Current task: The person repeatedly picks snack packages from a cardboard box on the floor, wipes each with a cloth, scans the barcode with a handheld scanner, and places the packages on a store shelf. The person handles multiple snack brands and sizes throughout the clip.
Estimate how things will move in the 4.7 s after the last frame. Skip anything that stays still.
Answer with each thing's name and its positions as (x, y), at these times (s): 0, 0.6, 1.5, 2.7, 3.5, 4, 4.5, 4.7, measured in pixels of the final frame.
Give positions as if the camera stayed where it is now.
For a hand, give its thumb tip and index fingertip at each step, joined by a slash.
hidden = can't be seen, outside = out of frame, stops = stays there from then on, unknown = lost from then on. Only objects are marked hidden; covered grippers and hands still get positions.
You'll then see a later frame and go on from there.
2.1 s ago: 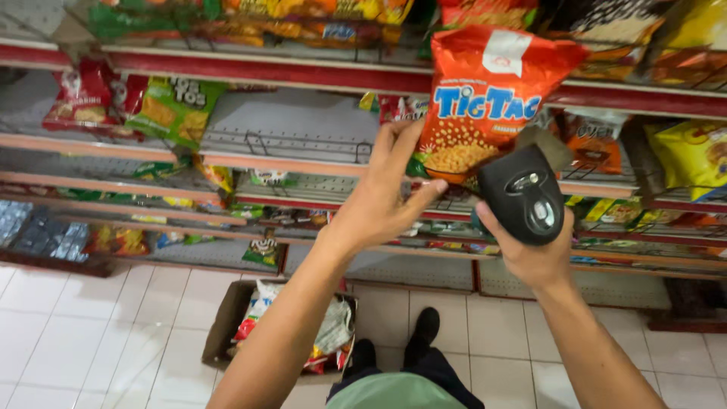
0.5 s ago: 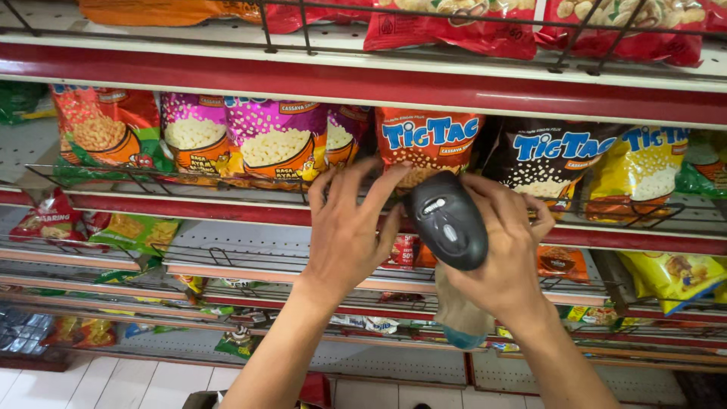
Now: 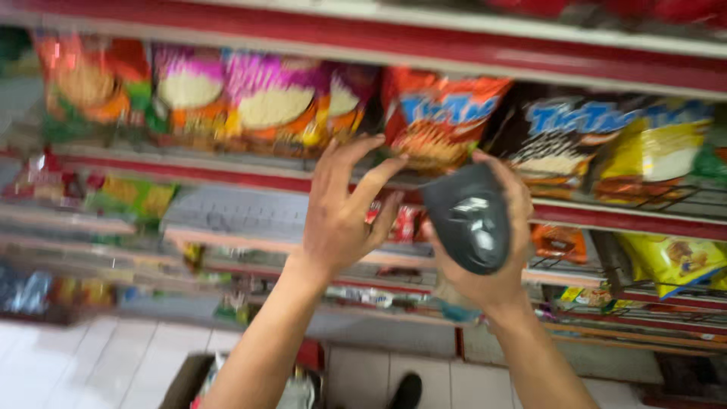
black handheld barcode scanner: (468, 218) (315, 323) (318, 349) (302, 316) (324, 317) (334, 309) (306, 370) (296, 384)
white TicTac snack bag: (198, 378) (198, 378) (231, 339) (187, 382) (202, 404) outside (188, 382) (186, 382)
left hand: (398, 197)/(404, 158) (297, 355)/(289, 344) (265, 353)/(260, 359) (261, 388)/(257, 377) (286, 382)/(270, 353) (292, 394)/(281, 357) (263, 354)/(241, 334) (262, 353)/(239, 336)
right hand: (427, 228)/(461, 176) (307, 334)/(305, 328) (314, 364)/(316, 355) (299, 318)/(299, 324) (313, 340)/(323, 321) (323, 327)/(330, 315) (310, 391)/(316, 382) (302, 407)/(311, 403)

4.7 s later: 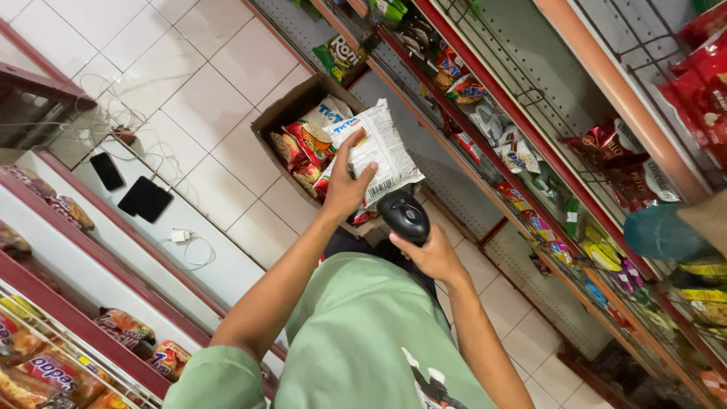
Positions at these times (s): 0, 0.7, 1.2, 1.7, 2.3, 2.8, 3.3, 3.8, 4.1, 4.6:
black handheld barcode scanner: (404, 218) (362, 174) (333, 165) stops
checkered wiping cloth: (347, 178) (347, 178) (353, 177) (397, 170) (440, 199) (513, 213) (607, 344) outside outside outside
white TicTac snack bag: (376, 152) (283, 182) (313, 194) (382, 151) (400, 154) (411, 175) (493, 213) outside outside outside
left hand: (376, 165)/(362, 132) (287, 194)/(267, 167) (318, 207)/(306, 179) (379, 201)/(370, 149) (396, 186)/(389, 133) (434, 177)/(446, 163) (489, 206)/(504, 202) (690, 294)/(724, 267) outside outside
right hand: (392, 239)/(397, 240) (359, 188)/(368, 189) (380, 196)/(380, 187) (377, 204)/(377, 177) (424, 225)/(422, 196) (422, 230)/(429, 204) (488, 256)/(510, 239) (687, 331)/(707, 330) outside outside

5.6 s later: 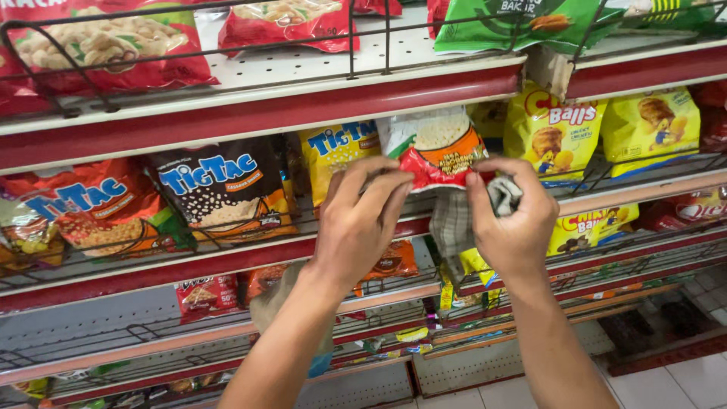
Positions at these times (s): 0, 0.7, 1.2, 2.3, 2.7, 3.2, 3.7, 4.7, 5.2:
checkered wiping cloth: (468, 218) (473, 254) (459, 255) outside outside outside outside outside outside
black TicTac snack bag: outside outside outside outside outside outside outside (245, 408) outside
left hand: (405, 190)/(405, 176) (433, 209)/(411, 187) (422, 210)/(402, 182) outside outside outside outside outside outside
right hand: (471, 175)/(483, 168) (448, 203)/(465, 165) (440, 205)/(461, 161) outside outside outside outside outside outside/(212, 404)

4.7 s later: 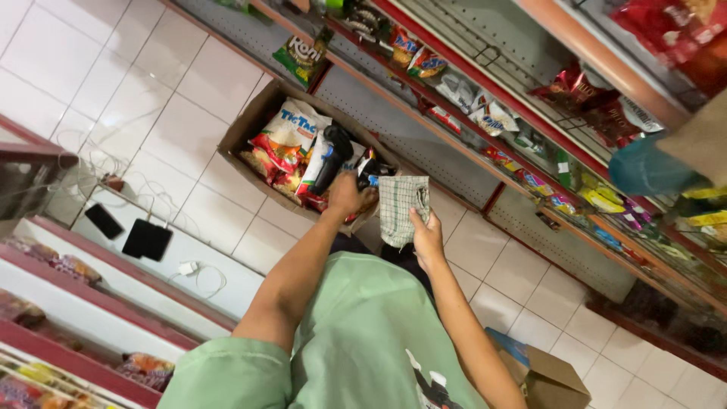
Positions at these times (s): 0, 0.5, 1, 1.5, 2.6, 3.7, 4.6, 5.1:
black handheld barcode scanner: (333, 153) (333, 153) (333, 153) (333, 153) (333, 153) (333, 153) (339, 157) (351, 174)
checkered wiping cloth: (402, 208) (437, 190) (556, 239) (556, 302) (640, 291) (433, 187) (356, 186) (356, 186)
black TicTac snack bag: (373, 173) (374, 169) (441, 208) (475, 172) (456, 192) (323, 190) (286, 188) (283, 180)
left hand: (371, 189)/(359, 172) (368, 164)/(360, 145) (447, 216)/(463, 194) (472, 180)/(483, 153) (470, 212)/(474, 191) (326, 198)/(322, 186) (294, 199)/(280, 192) (290, 194)/(274, 182)
right hand: (411, 211)/(409, 203) (427, 214)/(434, 179) (471, 225)/(497, 188) (473, 290)/(475, 245) (515, 264)/(540, 226) (420, 214)/(416, 189) (331, 180)/(349, 178) (354, 201)/(357, 191)

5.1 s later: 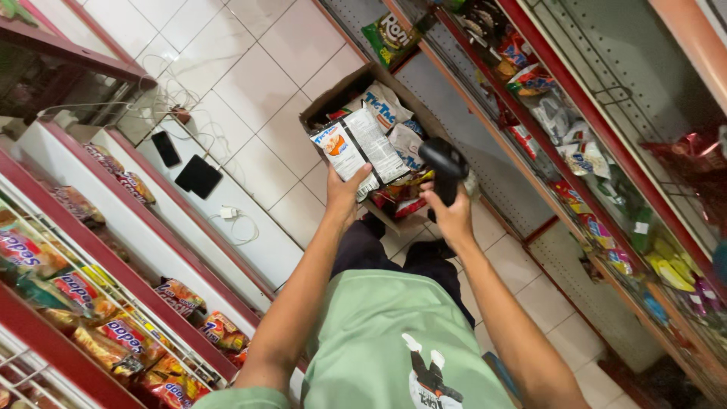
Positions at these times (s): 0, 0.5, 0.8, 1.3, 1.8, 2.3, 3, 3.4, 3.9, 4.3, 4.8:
black handheld barcode scanner: (444, 167) (466, 187) (470, 189) (475, 188) (471, 190) (450, 202) (441, 208) (425, 161) (451, 186) (451, 186) hidden
black TicTac snack bag: (360, 151) (407, 148) (407, 152) (414, 161) (416, 156) (401, 145) (370, 149) (370, 155) (506, 188) (661, 263) outside
left hand: (369, 168)/(353, 150) (413, 164)/(400, 146) (406, 163)/(396, 150) (417, 178)/(370, 162) (420, 184)/(417, 164) (418, 187)/(407, 158) (390, 184)/(376, 159) (386, 194)/(374, 169) (455, 232)/(474, 225) (564, 276)/(597, 270) (725, 349)/outside
right hand: (427, 193)/(432, 184) (430, 187)/(448, 178) (434, 189)/(448, 179) (441, 187)/(458, 180) (439, 193)/(456, 181) (431, 214)/(435, 205) (427, 207)/(429, 206) (425, 187)/(437, 172) (488, 214)/(519, 190) (605, 263)/(662, 252) outside

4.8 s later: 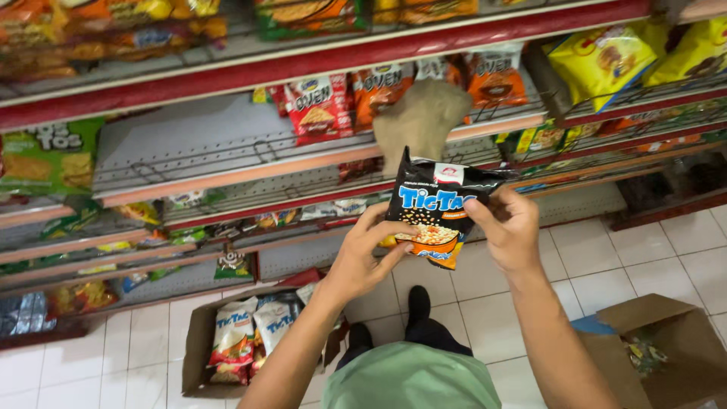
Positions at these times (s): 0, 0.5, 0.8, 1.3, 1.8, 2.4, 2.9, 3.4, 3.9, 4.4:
black TicTac snack bag: (438, 209) (525, 64) (546, 20) outside outside outside outside outside outside hidden
left hand: (408, 250)/(410, 228) (499, 129)/(496, 95) (501, 113)/(485, 69) (459, 64)/(458, 47) (467, 8)/outside (467, 3)/outside (468, 34)/(448, 4) (467, 37)/outside (413, 108)/(405, 82) (340, 323)/(332, 321)
right hand: (469, 203)/(473, 203) (523, 145)/(568, 98) (545, 109)/(583, 67) (538, 55)/(567, 22) outside outside (495, 22)/(513, 3) (489, 26)/outside (449, 86)/(447, 73) (352, 309)/(334, 295)

